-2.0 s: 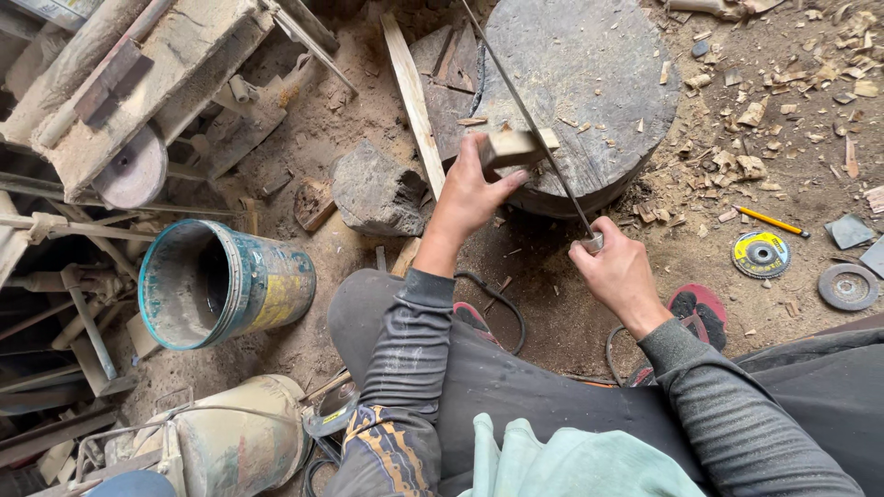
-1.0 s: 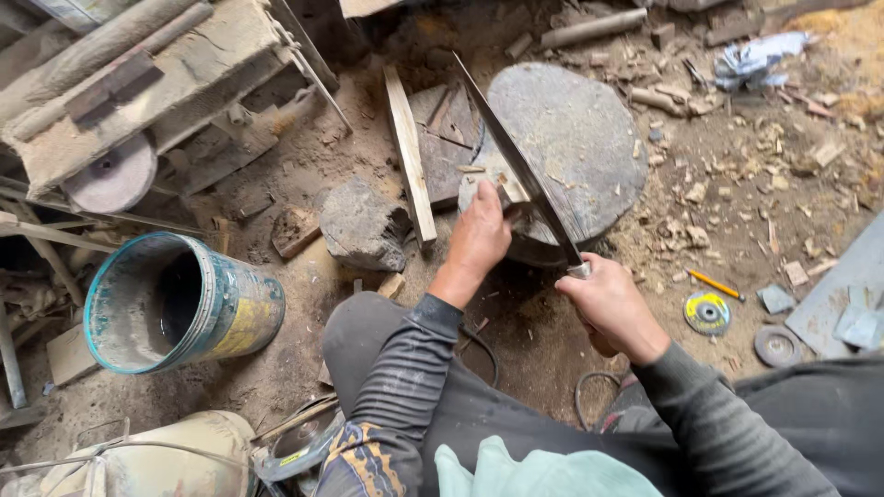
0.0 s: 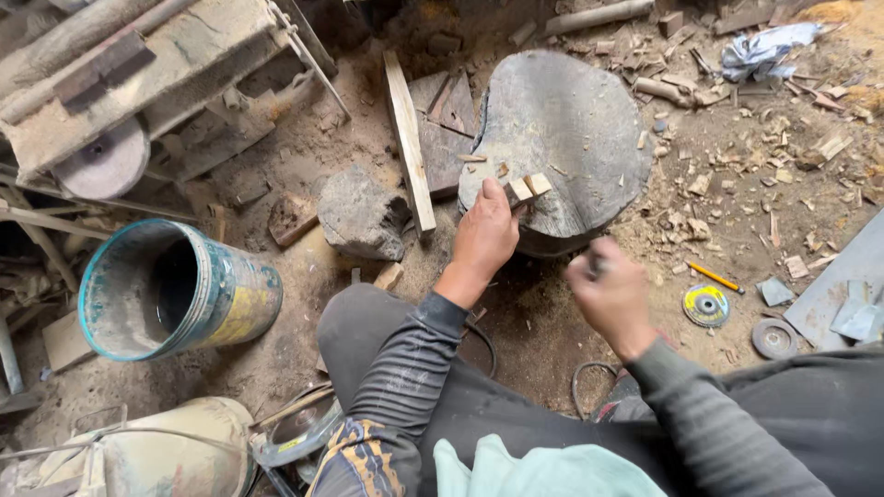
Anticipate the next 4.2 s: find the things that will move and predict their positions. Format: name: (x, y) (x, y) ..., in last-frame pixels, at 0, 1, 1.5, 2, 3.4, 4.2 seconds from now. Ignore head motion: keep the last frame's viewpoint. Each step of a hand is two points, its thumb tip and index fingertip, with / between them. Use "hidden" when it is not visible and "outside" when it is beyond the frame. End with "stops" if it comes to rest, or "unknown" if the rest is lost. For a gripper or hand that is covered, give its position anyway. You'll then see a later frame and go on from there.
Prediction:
machete with wooden handle: (593, 248) (572, 211) (587, 171) (595, 168) (733, 151) (519, 198)
short pale wood block: (525, 191) (526, 205) (541, 206) (527, 174) (519, 205) (524, 206)
left hand: (509, 216)/(493, 196) (508, 216)/(511, 205) (513, 230)/(511, 204) (543, 180)/(522, 140) (505, 221)/(491, 201) (501, 228)/(490, 202)
right hand: (575, 262)/(579, 268) (570, 299)/(585, 300) (587, 282)/(597, 287) (595, 289)/(605, 278) (596, 282)/(596, 292) (562, 285)/(570, 280)

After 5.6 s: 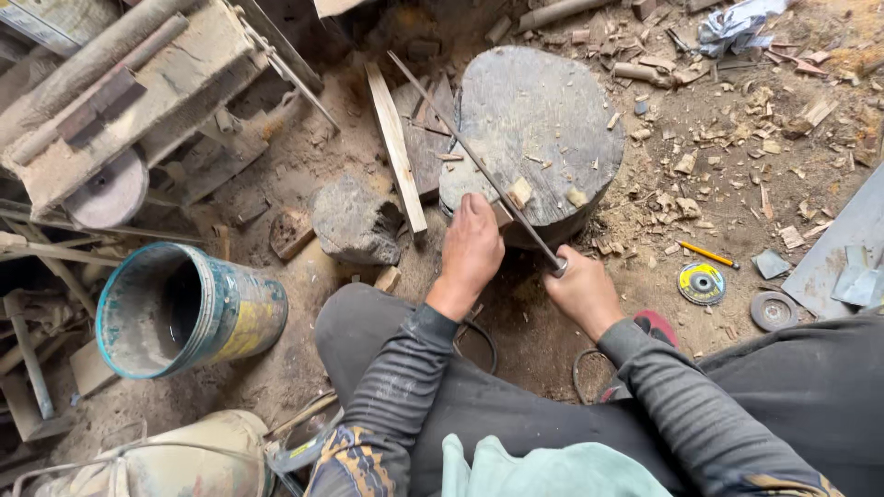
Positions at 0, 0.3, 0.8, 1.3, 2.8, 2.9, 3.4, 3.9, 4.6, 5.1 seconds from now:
machete with wooden handle: (500, 191) (524, 197) (501, 191) (510, 170) (511, 166) (493, 190) (483, 174) (511, 195) (494, 173) (548, 190)
left hand: (489, 226)/(480, 211) (486, 223)/(483, 202) (474, 219)/(466, 201) (483, 219)/(464, 202) (482, 222)/(474, 208) (481, 223)/(472, 207) (483, 223)/(476, 209) (485, 223)/(477, 207) (488, 224)/(477, 206) (487, 223)/(466, 205)
right hand: (547, 273)/(554, 269) (545, 277)/(541, 267) (540, 275)/(543, 266) (549, 274)/(560, 273) (544, 276)/(560, 287) (549, 281)/(557, 285) (540, 283)/(558, 288) (546, 289)/(549, 282) (543, 288)/(553, 265) (557, 275)/(561, 269)

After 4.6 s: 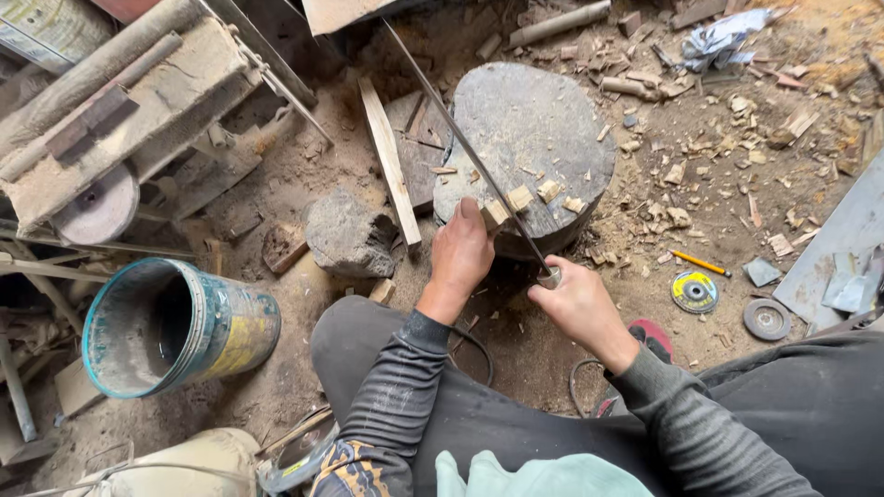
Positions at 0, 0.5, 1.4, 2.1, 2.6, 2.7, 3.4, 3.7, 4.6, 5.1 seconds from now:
machete with wooden handle: (489, 179) (542, 195) (508, 177) (501, 192) (501, 205) (516, 207) (512, 176) (504, 205) (503, 208) (508, 194)
short pale wood block: (501, 208) (496, 214) (477, 208) (466, 208) (463, 213) (464, 208) (463, 221) (464, 216) (452, 195) (458, 208)
left hand: (482, 230)/(471, 211) (482, 229)/(460, 210) (467, 198)/(444, 196) (456, 200)/(439, 207) (458, 204)/(443, 213) (456, 206)/(436, 213) (445, 215)/(429, 222) (447, 218)/(429, 227) (451, 218)/(444, 181) (458, 215)/(438, 183)
right hand: (538, 293)/(548, 270) (552, 280)/(555, 274) (538, 273)/(544, 263) (523, 277)/(526, 278) (528, 280)/(532, 285) (530, 285)/(535, 292) (546, 273)/(548, 270) (534, 279)/(538, 279) (528, 279)/(540, 277) (523, 263)/(528, 259)

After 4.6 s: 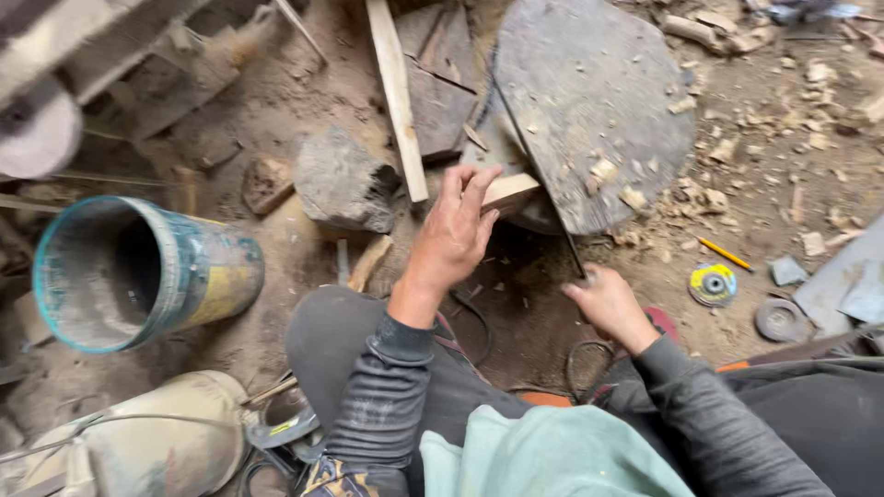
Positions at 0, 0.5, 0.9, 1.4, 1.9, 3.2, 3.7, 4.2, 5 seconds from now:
machete with wooden handle: (547, 193) (552, 173) (581, 177) (602, 280) (616, 172) (596, 171) (570, 164) (562, 171) (590, 268)
short pale wood block: (504, 193) (509, 209) (513, 208) (514, 215) (509, 215) (503, 224) (502, 217) (500, 219) (492, 208)
left hand: (497, 221)/(499, 176) (505, 217)/(487, 175) (503, 226)/(492, 207) (519, 230)/(496, 215) (513, 233)/(490, 213) (500, 241)/(481, 214) (494, 240)/(477, 212) (483, 238)/(471, 206) (466, 240)/(457, 213)
right hand: (567, 285)/(579, 281) (558, 259)/(564, 254) (594, 291)/(600, 281) (581, 286)/(594, 291) (594, 296)/(609, 313) (585, 300)/(601, 303) (578, 296)/(595, 299) (582, 297)/(593, 288) (574, 287)/(590, 292)

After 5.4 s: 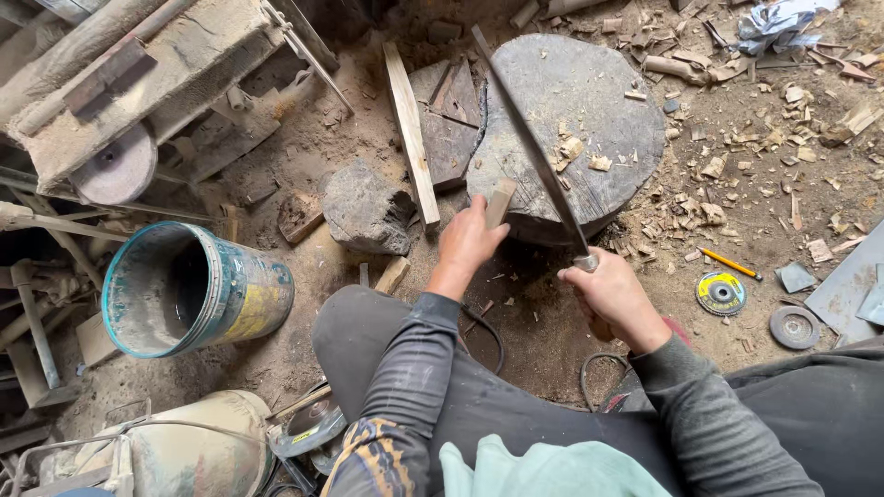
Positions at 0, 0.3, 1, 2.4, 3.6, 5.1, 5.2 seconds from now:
machete with wooden handle: (547, 179) (589, 192) (555, 175) (523, 166) (544, 154) (536, 208) (528, 184)
short pale wood block: (497, 204) (504, 173) (509, 166) (526, 213) (516, 209) (517, 224) (511, 206)
left hand: (503, 227)/(481, 207) (496, 163)/(497, 144) (526, 167)/(490, 131) (529, 230)/(520, 189) (512, 223)/(506, 184) (498, 231)/(511, 198) (499, 230)/(509, 196)
right hand: (565, 276)/(575, 277) (585, 268)/(598, 271) (571, 268)/(584, 258) (563, 266)/(578, 270) (567, 261)/(572, 257) (554, 274)/(560, 270) (554, 272)/(559, 267)

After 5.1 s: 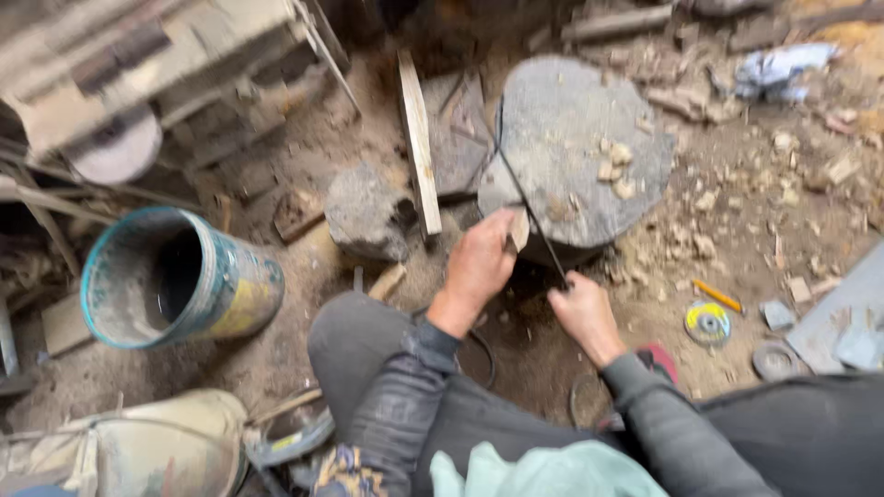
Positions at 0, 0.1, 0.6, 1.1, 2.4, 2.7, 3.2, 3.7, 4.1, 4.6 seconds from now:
machete with wooden handle: (533, 214) (527, 190) (547, 210) (544, 209) (525, 165) (537, 211) (561, 198) (557, 177) (550, 177) (541, 162)
short pale wood block: (517, 229) (512, 211) (517, 219) (507, 206) (501, 218) (499, 209) (478, 205) (389, 168) (437, 253) (429, 252)
left hand: (497, 235)/(512, 203) (498, 234)/(511, 201) (506, 230)/(506, 199) (503, 231)/(499, 194) (493, 229)/(493, 199) (495, 232)/(492, 199) (472, 210)/(464, 215) (389, 188)/(397, 192) (429, 260)/(428, 262) (396, 246)/(384, 250)
right hand: (548, 280)/(554, 277) (549, 278)/(553, 274) (555, 282)/(563, 280) (557, 279)/(563, 267) (563, 280)/(574, 274) (559, 275)/(566, 268) (554, 268)/(562, 271) (548, 256)/(557, 260) (525, 244)/(530, 247) (521, 240)/(527, 245)

